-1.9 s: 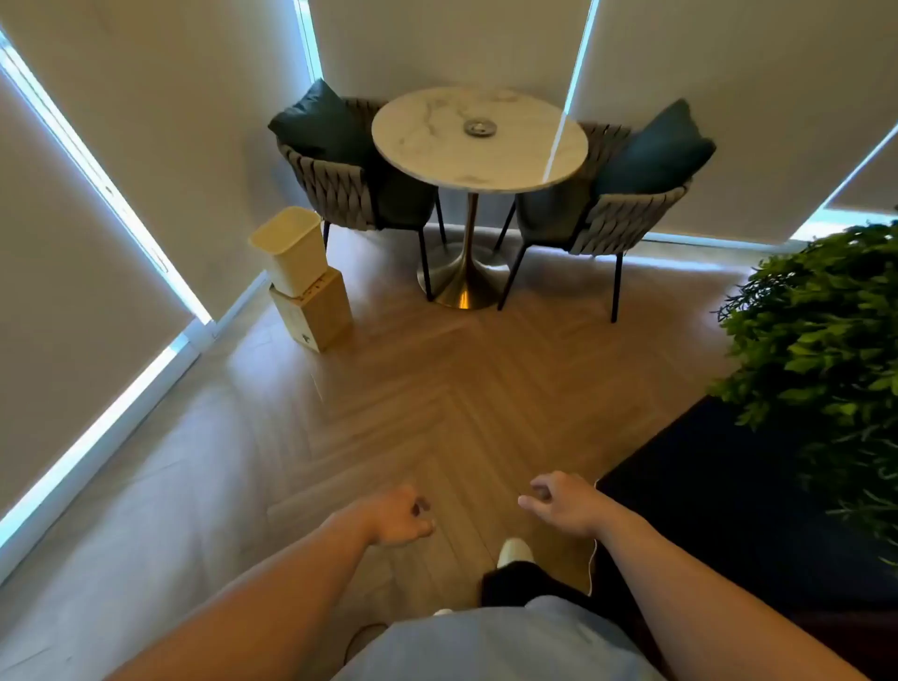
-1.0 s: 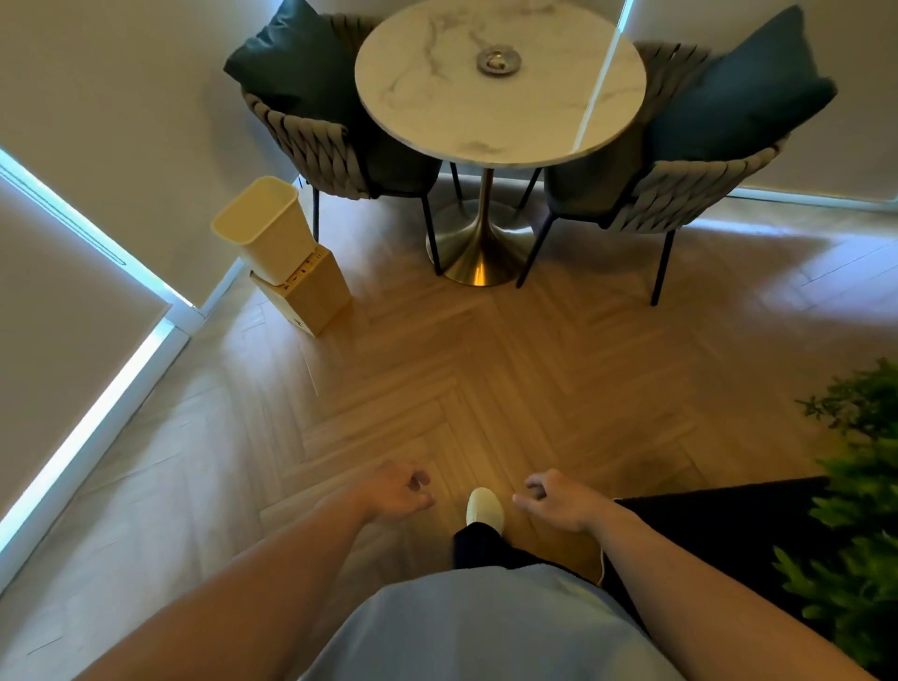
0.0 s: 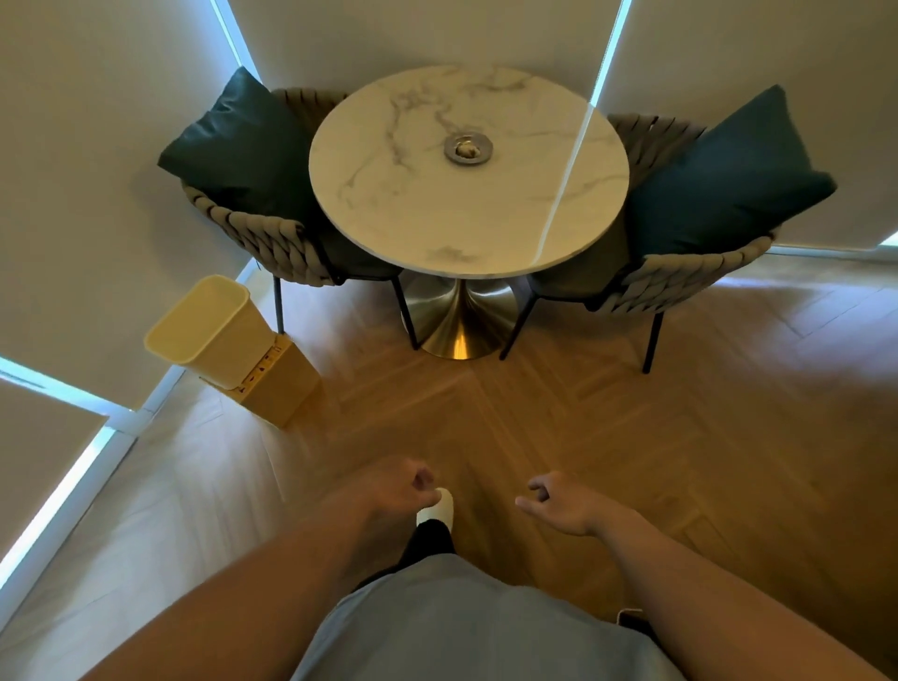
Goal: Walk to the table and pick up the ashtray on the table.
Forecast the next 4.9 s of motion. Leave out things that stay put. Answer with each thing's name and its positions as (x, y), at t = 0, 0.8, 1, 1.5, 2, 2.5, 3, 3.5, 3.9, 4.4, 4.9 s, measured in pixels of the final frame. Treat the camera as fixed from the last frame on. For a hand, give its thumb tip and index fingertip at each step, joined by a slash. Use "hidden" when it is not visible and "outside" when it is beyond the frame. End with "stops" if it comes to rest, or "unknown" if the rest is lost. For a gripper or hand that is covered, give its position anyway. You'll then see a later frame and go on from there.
round metal ashtray: (467, 147) (467, 147) (467, 147) (467, 147) (467, 147) (467, 147) (471, 147) (472, 149) (469, 137) (461, 126) (462, 136)
left hand: (438, 492)/(432, 481) (424, 324)/(421, 323) (433, 285)/(429, 287) (459, 208)/(451, 215) (456, 154)/(446, 149) (452, 144)/(443, 129) (461, 165)/(459, 130) (467, 164)/(463, 134) (469, 150)/(456, 120) (462, 140)/(451, 104) (464, 149)/(453, 116)
right hand: (514, 498)/(530, 482) (480, 324)/(494, 327) (483, 283)/(495, 288) (491, 201)/(499, 209) (483, 153)/(493, 158) (473, 140)/(482, 132) (474, 159)/(492, 139) (471, 161)/(492, 132) (467, 149)/(486, 125) (460, 141)/(474, 116) (463, 153)/(483, 125)

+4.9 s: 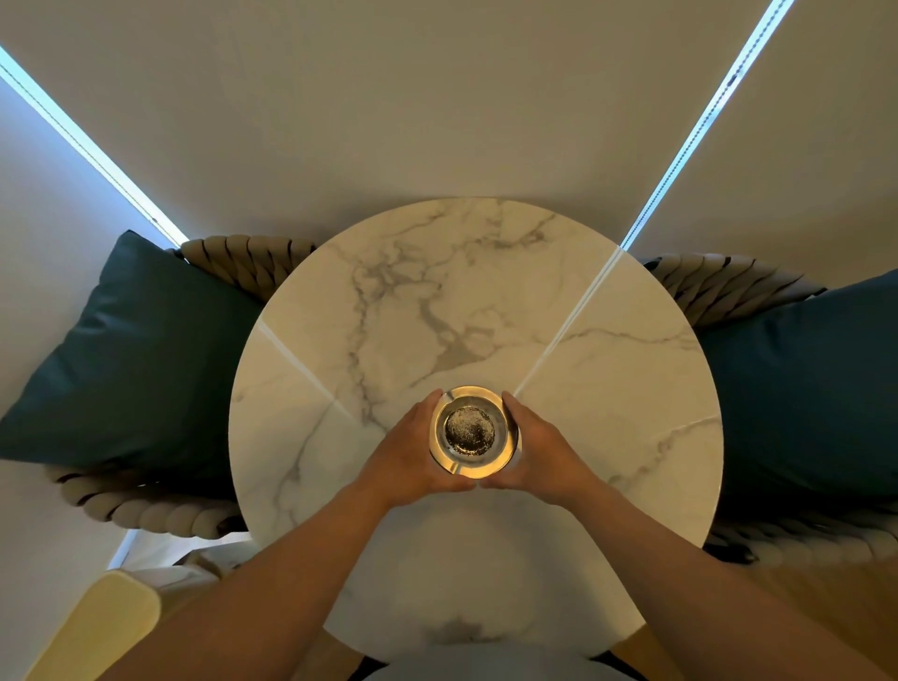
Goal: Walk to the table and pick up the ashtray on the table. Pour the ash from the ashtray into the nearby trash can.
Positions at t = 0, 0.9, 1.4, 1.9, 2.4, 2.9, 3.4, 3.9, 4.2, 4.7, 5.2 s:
round metal ashtray: (471, 433) (414, 481) (366, 639) outside outside outside outside outside outside (63, 674) (87, 660)
left hand: (480, 490)/(453, 392) (415, 548)/(393, 442) outside/(342, 610) outside outside outside outside outside outside outside outside/(16, 679)
right hand: (477, 489)/(501, 393) (414, 547)/(439, 433) outside/(372, 571) outside outside outside outside outside (65, 654)/(43, 672) (84, 644)/(91, 640) (96, 634)/(100, 633)

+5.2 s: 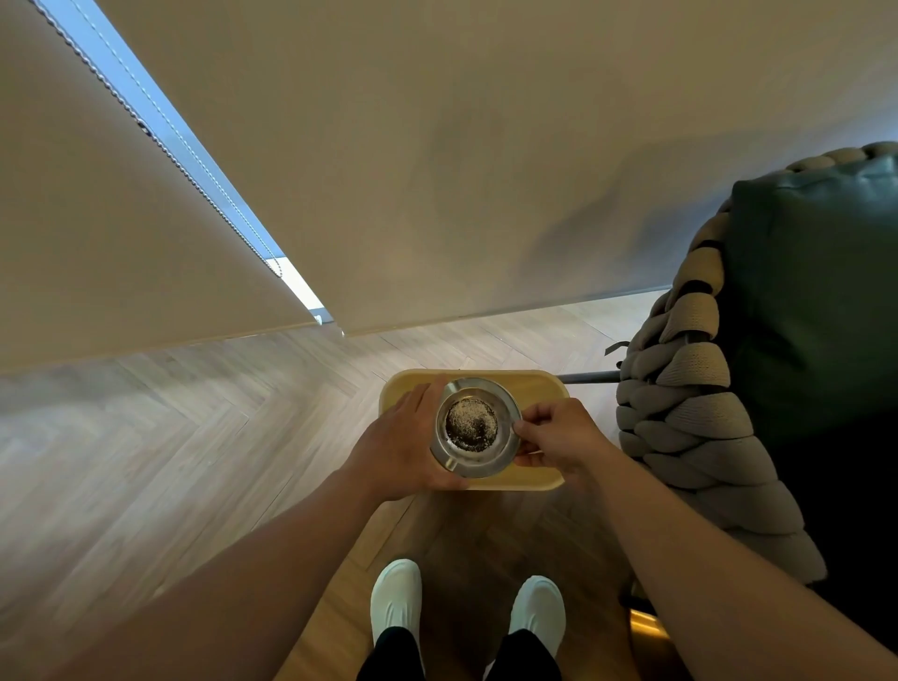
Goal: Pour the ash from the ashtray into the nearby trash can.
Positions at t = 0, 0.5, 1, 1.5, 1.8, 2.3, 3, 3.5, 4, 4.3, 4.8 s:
left hand: (477, 483)/(455, 380) (435, 485)/(408, 369) (423, 495)/(398, 371) (417, 490)/(397, 368) (416, 490)/(396, 368) (417, 492)/(395, 367) (419, 489)/(398, 369) (420, 493)/(396, 370) (455, 478)/(428, 372) (469, 486)/(448, 379) (481, 503)/(458, 382)
right hand: (514, 427)/(513, 427) (530, 428)/(529, 427) (532, 427)/(533, 423) (518, 436)/(513, 428) (522, 460)/(515, 433) (518, 444)/(511, 434) (523, 433)/(520, 429) (526, 433)/(521, 431) (530, 430)/(525, 427) (526, 434)/(524, 429) (520, 444)/(521, 411)

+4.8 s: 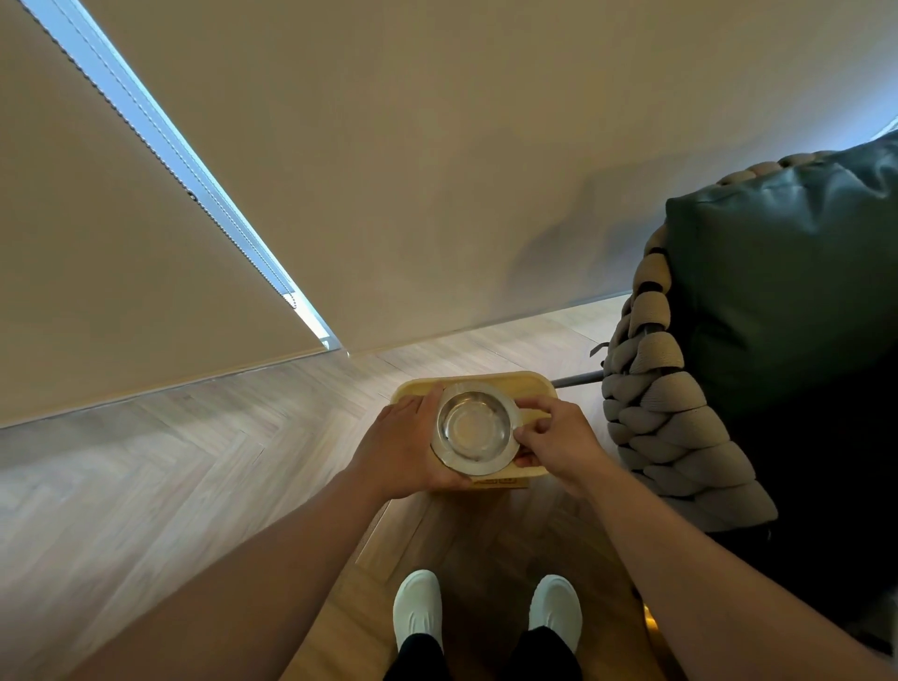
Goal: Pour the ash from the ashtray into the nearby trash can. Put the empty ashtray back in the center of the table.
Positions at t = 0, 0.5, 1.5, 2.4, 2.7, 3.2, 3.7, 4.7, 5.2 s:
round metal ashtray: (476, 428) (474, 472) outside hidden hidden outside outside outside outside
left hand: (483, 481)/(457, 383) (481, 575)/(464, 411) outside unknown
right hand: (515, 434)/(513, 406) (503, 485)/(527, 416) outside unknown

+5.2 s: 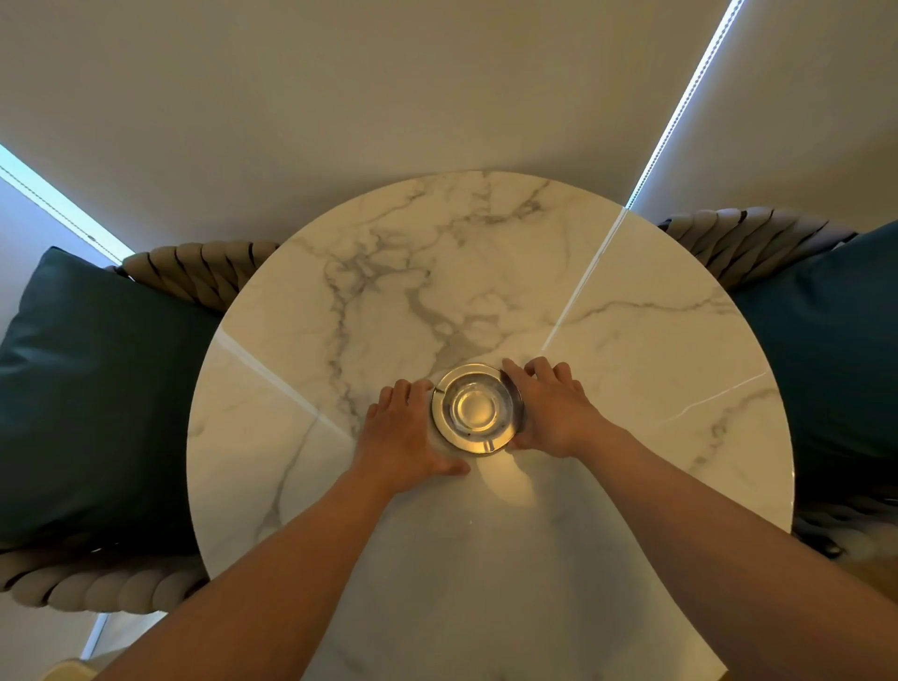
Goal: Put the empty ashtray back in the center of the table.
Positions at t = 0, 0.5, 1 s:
left hand: (468, 469)/(433, 387) (483, 466)/(448, 373) (483, 465)/(453, 369)
right hand: (502, 448)/(504, 363) (486, 462)/(512, 399) (490, 469)/(507, 380)

